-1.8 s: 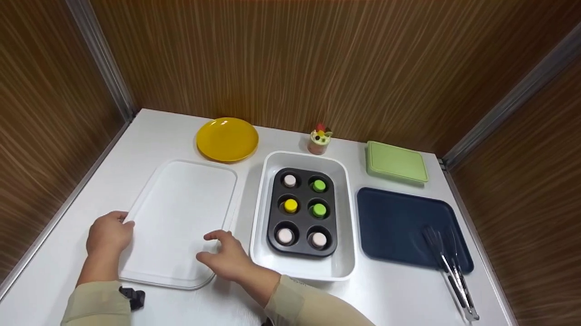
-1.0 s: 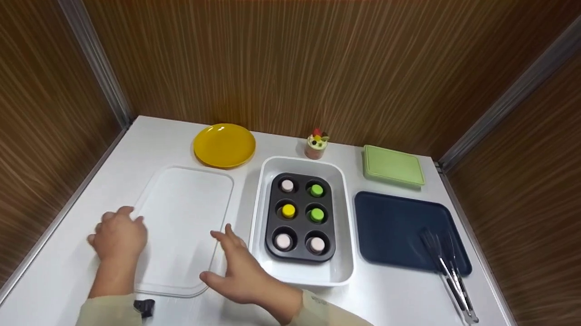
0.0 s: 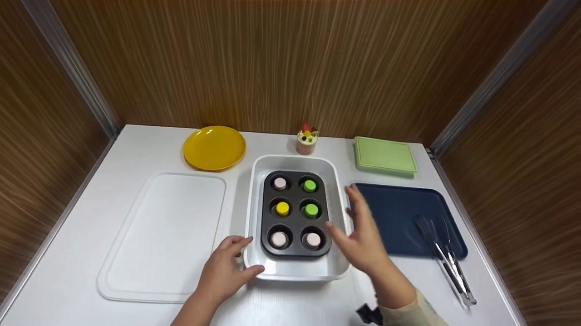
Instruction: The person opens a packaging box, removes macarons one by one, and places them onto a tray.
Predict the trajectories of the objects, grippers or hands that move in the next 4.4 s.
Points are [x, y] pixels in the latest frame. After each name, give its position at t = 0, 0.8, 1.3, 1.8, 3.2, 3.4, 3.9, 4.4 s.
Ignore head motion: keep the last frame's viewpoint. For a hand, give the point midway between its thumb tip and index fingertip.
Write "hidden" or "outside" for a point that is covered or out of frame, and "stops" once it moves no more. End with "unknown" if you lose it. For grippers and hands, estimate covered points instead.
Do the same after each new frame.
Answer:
metal tongs: [446, 256] [443, 249] [446, 254] [446, 254] [352, 212] [339, 214] [320, 228] [310, 240]
right hand: [342, 203] [452, 235] [454, 254] [455, 256] [376, 225] [364, 226] [345, 236] [335, 245]

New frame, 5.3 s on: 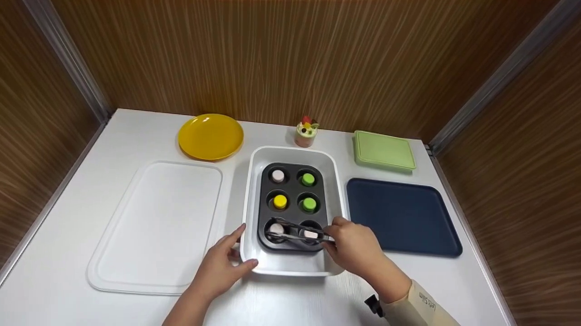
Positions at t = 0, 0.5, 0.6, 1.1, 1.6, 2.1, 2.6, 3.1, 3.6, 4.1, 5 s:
metal tongs: [305, 234] [305, 235] [305, 235] [316, 225] [345, 203] [374, 189] [381, 192] [381, 196] [380, 197] [381, 195] [342, 183]
pale pink macaron: [277, 231] [277, 231] [277, 231] [283, 216] [313, 189] [353, 171] [362, 178] [362, 183] stops
right hand: [330, 237] [329, 238] [329, 239] [339, 230] [369, 212] [395, 201] [401, 203] [400, 207] [398, 209] [400, 207] [362, 195]

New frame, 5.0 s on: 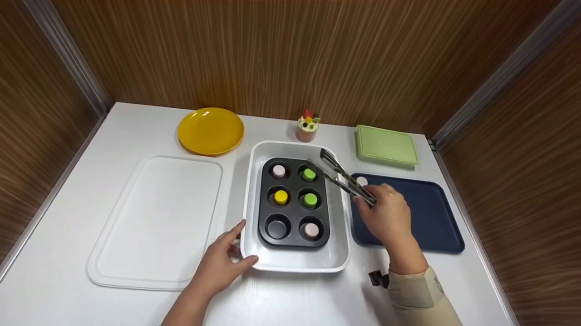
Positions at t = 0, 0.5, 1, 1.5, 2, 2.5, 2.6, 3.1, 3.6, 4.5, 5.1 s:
metal tongs: [343, 179] [321, 185] [307, 195] [302, 200] [301, 200] [300, 200] [301, 200] [302, 199] [319, 186] [380, 169] [408, 176]
yellow macaron: [281, 197] [281, 197] [281, 197] [281, 197] [281, 197] [279, 197] [280, 197] [278, 194] [293, 177] [356, 156] [388, 162]
right hand: [364, 191] [342, 195] [330, 203] [327, 208] [324, 208] [323, 209] [323, 210] [325, 208] [340, 196] [399, 181] [428, 187]

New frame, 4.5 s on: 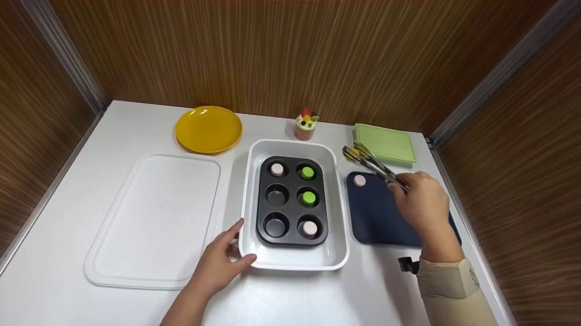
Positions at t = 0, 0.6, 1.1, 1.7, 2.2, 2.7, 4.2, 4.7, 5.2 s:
metal tongs: [378, 168] [406, 174] [413, 180] [407, 188] [406, 190] [408, 185] [324, 146] [302, 153] [296, 164]
yellow macaron: [354, 154] [386, 160] [395, 168] [392, 178] [391, 180] stops
right hand: [397, 180] [425, 185] [432, 192] [427, 199] [427, 201] [428, 196] [344, 158] [324, 166] [321, 175]

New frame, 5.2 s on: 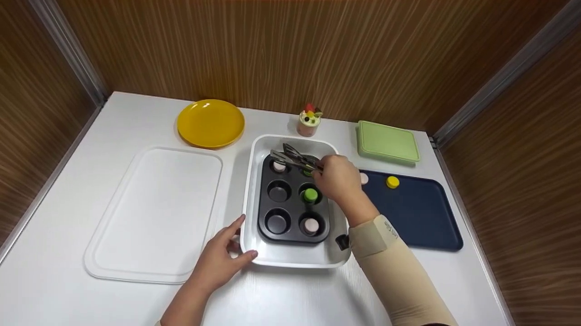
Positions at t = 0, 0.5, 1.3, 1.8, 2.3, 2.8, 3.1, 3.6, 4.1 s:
metal tongs: [300, 160] [299, 167] [297, 169] [301, 161] [331, 152] [379, 147] [406, 155] [437, 173] [441, 185]
pale pink macaron: [279, 166] [279, 166] [278, 164] [281, 156] [309, 141] [358, 133] [385, 138] [418, 158] [425, 174]
right hand: [325, 173] [324, 178] [320, 179] [326, 175] [353, 166] [400, 161] [425, 167] [456, 185] [460, 197]

